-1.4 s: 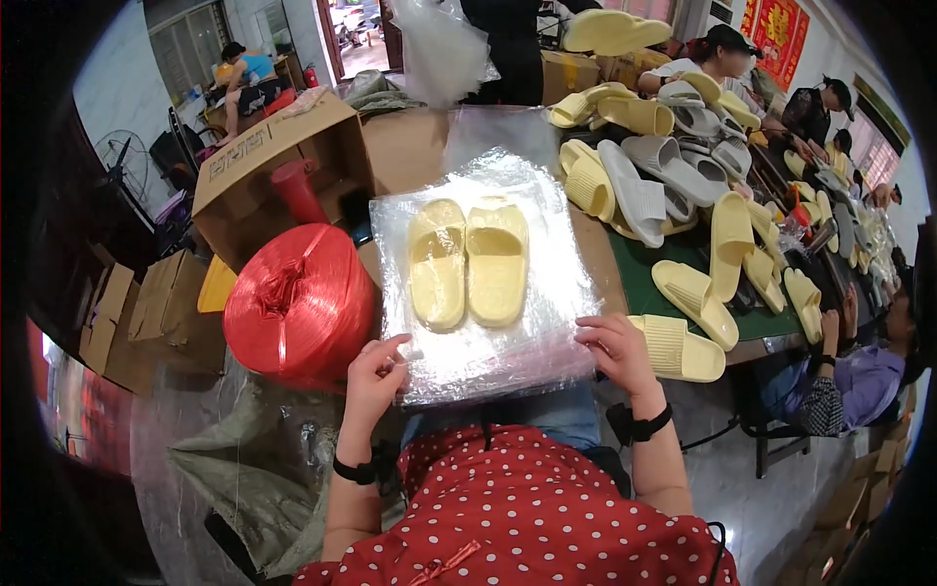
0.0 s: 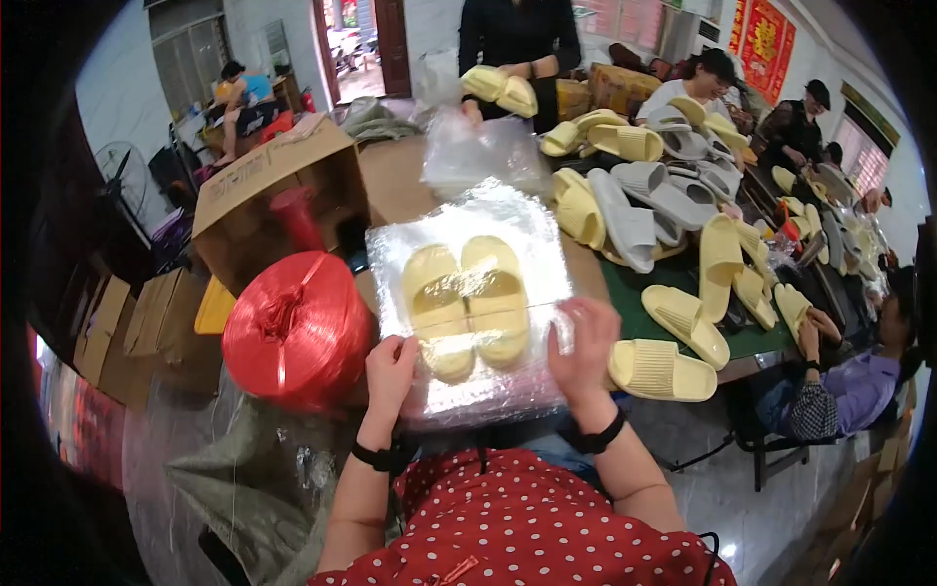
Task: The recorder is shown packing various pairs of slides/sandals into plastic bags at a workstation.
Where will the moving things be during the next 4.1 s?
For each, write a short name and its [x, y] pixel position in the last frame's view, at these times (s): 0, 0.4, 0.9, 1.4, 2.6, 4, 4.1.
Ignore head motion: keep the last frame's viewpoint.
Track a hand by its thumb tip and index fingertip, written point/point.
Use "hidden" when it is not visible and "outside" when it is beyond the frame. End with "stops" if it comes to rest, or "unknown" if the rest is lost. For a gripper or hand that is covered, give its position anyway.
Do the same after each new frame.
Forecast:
left hand: [413, 339]/[411, 353] [424, 352]/[412, 321] [444, 363]/[429, 329] [440, 362]/[427, 328] [439, 363]/[400, 324] [446, 393]/[430, 352] [439, 393]/[423, 352]
right hand: [552, 324]/[557, 308] [475, 361]/[467, 338] [494, 338]/[501, 307] [447, 368]/[443, 332] [496, 342]/[509, 305] [498, 368]/[505, 343] [493, 372]/[499, 346]

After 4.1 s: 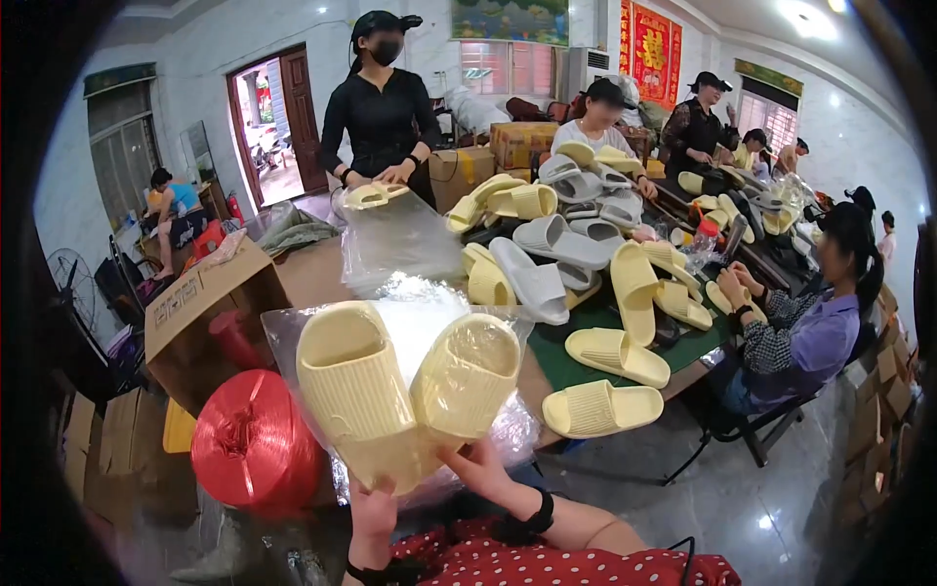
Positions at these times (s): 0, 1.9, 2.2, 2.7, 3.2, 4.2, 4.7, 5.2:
pair of yellow slides: [611, 385] [611, 385] [608, 386] [597, 377] [453, 378] [505, 385] [559, 402] [473, 463]
left hand: [391, 478]/[369, 443] [408, 471]/[396, 435] [422, 466]/[404, 433] [425, 466]/[404, 431] [427, 472]/[405, 434] [432, 477]/[412, 438] [409, 449]/[406, 429] [395, 427]/[397, 413]
right hand: [436, 450]/[436, 425] [526, 397]/[524, 367] [616, 394]/[626, 362] [607, 373]/[605, 361] [474, 381]/[469, 359] [516, 378]/[521, 374] [565, 404]/[567, 380] [504, 461]/[488, 438]

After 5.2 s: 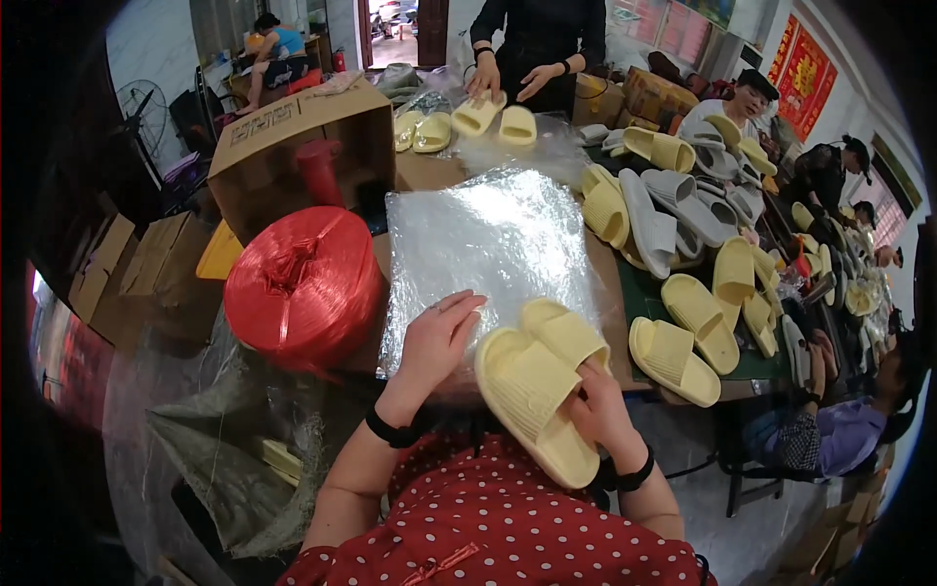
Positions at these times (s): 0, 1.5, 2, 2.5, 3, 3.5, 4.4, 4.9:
pair of yellow slides: [542, 384] [490, 263] [490, 263] [490, 263] [490, 263] [493, 285] stops
clear plastic bag: [489, 275] [490, 288] [490, 288] [491, 296] [489, 296] [492, 284] stops
left hand: [473, 315]/[479, 301] [430, 355]/[415, 319] [419, 358]/[414, 322] [388, 356]/[395, 315] [416, 382]/[425, 362] [396, 320]/[405, 331] [468, 347]/[468, 311] [468, 348]/[466, 313]
right hand: [566, 393]/[561, 363] [495, 392]/[491, 373] [481, 383]/[478, 352] [596, 356]/[574, 329] [595, 352]/[596, 349] [602, 311]/[601, 312] [536, 331]/[546, 297] [512, 337]/[534, 297]

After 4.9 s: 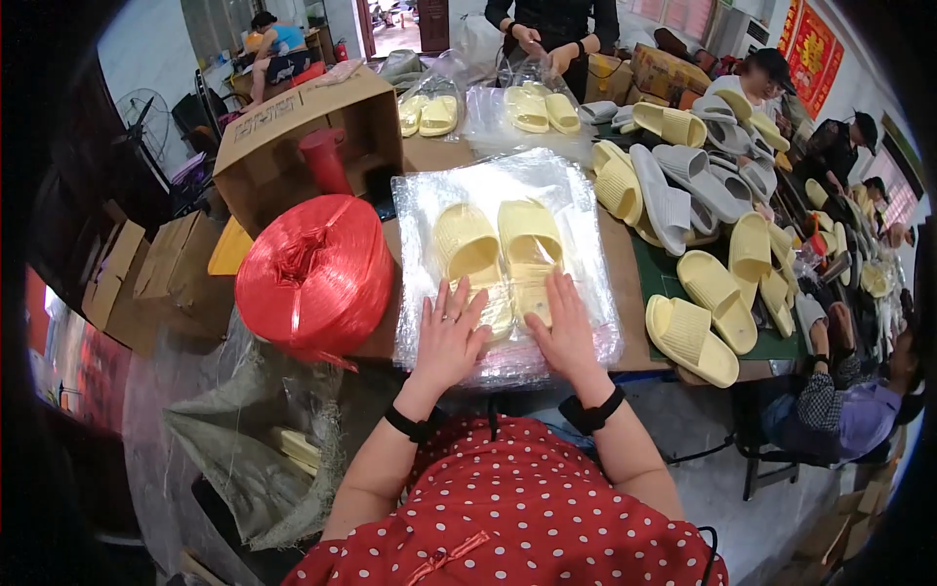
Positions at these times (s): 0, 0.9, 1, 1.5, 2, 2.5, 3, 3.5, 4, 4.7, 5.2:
pair of yellow slides: [502, 267] [504, 264] [508, 259] [515, 225] [510, 248] [197, 280] [319, 420] hidden hidden [296, 430] hidden
clear plastic bag: [502, 267] [503, 264] [508, 259] [514, 228] [510, 241] [194, 277] [319, 418] hidden hidden [296, 430] hidden
green woven sack: [256, 447] [256, 447] [256, 447] [256, 447] [256, 447] [256, 447] [256, 447] [269, 436] [258, 437] [250, 436] [263, 418]
left hand: [485, 329]/[481, 294] [477, 319]/[442, 280] [478, 320]/[447, 275] [458, 319]/[448, 275] [497, 338]/[485, 305] [253, 363]/[237, 352] [324, 460]/[321, 457] [331, 431]/[325, 427] [346, 385]/[359, 377] [345, 409]/[362, 404] [338, 395]/[329, 395]
right hand: [528, 317]/[550, 276] [548, 305]/[560, 275] [549, 307]/[559, 275] [560, 305]/[600, 269] [540, 321]/[559, 300] [551, 328]/[569, 290] [549, 332]/[562, 297] stops

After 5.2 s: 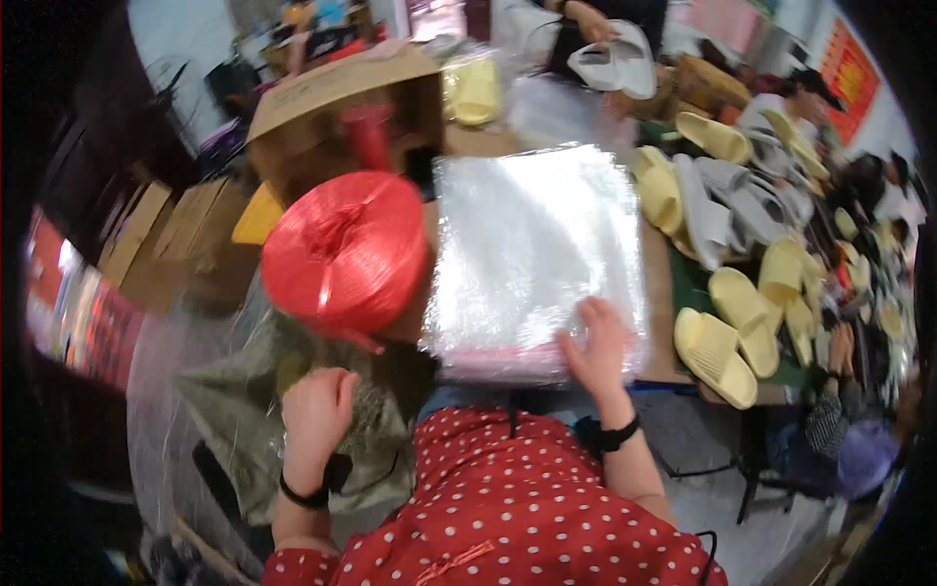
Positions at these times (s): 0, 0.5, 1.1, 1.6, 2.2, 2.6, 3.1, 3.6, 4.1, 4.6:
pair of yellow slides: [728, 341] [728, 341] [710, 340] [587, 275] [567, 280] [557, 272] [567, 261] [533, 310] [608, 312] [640, 336]
left hand: [358, 381]/[348, 380] [523, 344]/[525, 303] [522, 349]/[520, 306] [524, 348]/[519, 304] [522, 346]/[514, 307] [523, 346]/[516, 307] [524, 346]/[523, 302] [523, 332]/[519, 305] [528, 361]/[523, 303] [534, 357]/[530, 296]
right hand: [564, 335]/[585, 306] [696, 337]/[711, 314] [724, 338]/[729, 337] [606, 282]/[611, 265] [563, 282]/[572, 264] [552, 273]/[568, 269] [571, 253]/[582, 258] [539, 306]/[550, 312] [622, 317]/[627, 328] [659, 343]/[654, 341]

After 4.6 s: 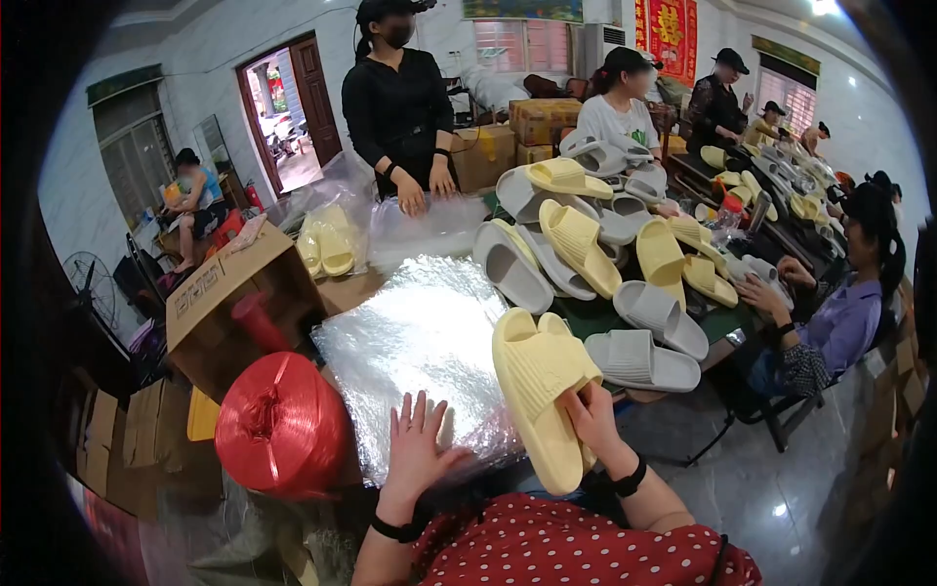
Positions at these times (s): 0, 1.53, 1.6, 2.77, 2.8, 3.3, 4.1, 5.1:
pair of yellow slides: [545, 390] [506, 429] [492, 427] [430, 366] [430, 366] [430, 366] [430, 366] [438, 367]
clear plastic bag: [425, 366] [417, 367] [416, 368] [439, 379] [439, 379] [439, 385] [440, 387] [433, 375]
left hand: [466, 450]/[437, 403] [456, 425]/[467, 399] [465, 434]/[478, 405] [382, 446]/[371, 434] [385, 444]/[376, 437] [415, 458]/[409, 456] [395, 461]/[398, 458] [385, 444]/[388, 437]
right hand: [562, 387]/[561, 386] [507, 434]/[522, 431] [500, 431]/[511, 427] [550, 462]/[539, 453] [570, 455]/[560, 450] [539, 379]/[538, 374] [555, 399]/[555, 390] [541, 374]/[544, 371]

